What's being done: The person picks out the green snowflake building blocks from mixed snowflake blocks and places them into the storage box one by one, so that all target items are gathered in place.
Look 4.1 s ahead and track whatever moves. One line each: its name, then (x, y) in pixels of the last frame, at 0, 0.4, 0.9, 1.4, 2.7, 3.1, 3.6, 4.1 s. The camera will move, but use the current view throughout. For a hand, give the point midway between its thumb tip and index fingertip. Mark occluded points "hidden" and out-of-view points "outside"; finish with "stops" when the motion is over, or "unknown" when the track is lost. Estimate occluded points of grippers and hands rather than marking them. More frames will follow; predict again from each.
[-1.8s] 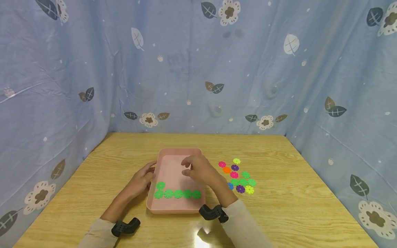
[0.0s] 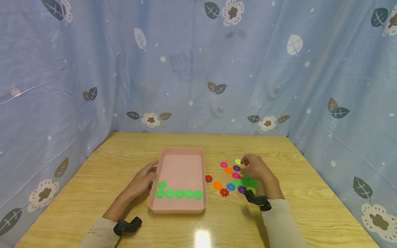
green snowflake block: (247, 176) (247, 176) (247, 175) (248, 175) (229, 161) (220, 160) (206, 161) (187, 169)
right hand: (242, 170) (248, 173) (249, 177) (250, 177) (230, 160) (221, 159) (207, 159) (189, 168)

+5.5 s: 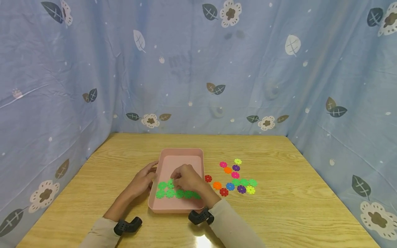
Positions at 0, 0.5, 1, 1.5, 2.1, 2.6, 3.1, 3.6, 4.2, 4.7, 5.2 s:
right hand: (172, 183) (173, 182) (178, 177) (189, 168) (205, 166) (216, 166) (226, 172) (232, 178) (235, 185) (236, 184) (235, 179)

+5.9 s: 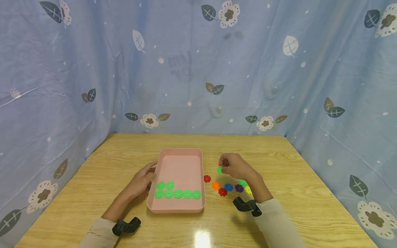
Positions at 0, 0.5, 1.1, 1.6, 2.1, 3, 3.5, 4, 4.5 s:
green snowflake block: (220, 170) (212, 167) (198, 167) (189, 169) (181, 177) (179, 185) stops
right hand: (223, 170) (214, 167) (201, 167) (191, 169) (183, 176) (181, 184) (183, 184) (181, 180) (188, 176)

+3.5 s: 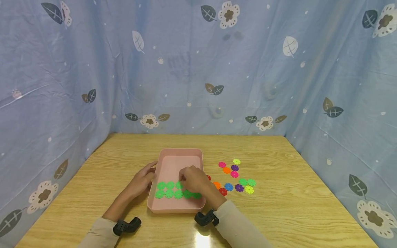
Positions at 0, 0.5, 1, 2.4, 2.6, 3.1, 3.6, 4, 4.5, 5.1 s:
green snowflake block: (243, 183) (243, 183) (243, 183) (243, 183) (243, 183) (243, 183) (242, 182) (242, 181) (240, 176) (224, 166)
right hand: (183, 183) (181, 180) (188, 176) (226, 172) (231, 174) (242, 182) (243, 184) (244, 183) (243, 177) (225, 168)

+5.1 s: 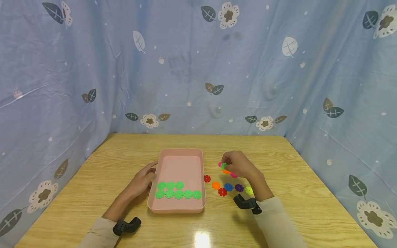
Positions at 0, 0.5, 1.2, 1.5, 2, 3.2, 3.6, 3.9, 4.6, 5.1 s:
green snowflake block: (224, 166) (208, 167) (199, 169) (194, 172) (188, 178) (188, 185) stops
right hand: (225, 168) (210, 167) (200, 169) (195, 171) (189, 177) (192, 184) (189, 182) (189, 179) (209, 172) (228, 173)

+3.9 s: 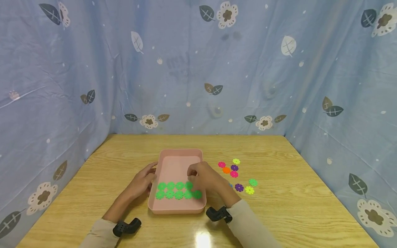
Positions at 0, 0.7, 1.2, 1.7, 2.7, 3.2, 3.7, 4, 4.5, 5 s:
green snowflake block: (253, 183) (253, 183) (253, 183) (253, 183) (254, 183) (252, 180) (251, 177) (249, 172) (237, 160) (230, 158)
right hand: (189, 179) (208, 172) (228, 173) (240, 174) (252, 180) (252, 182) (253, 178) (249, 173) (240, 162) (231, 158)

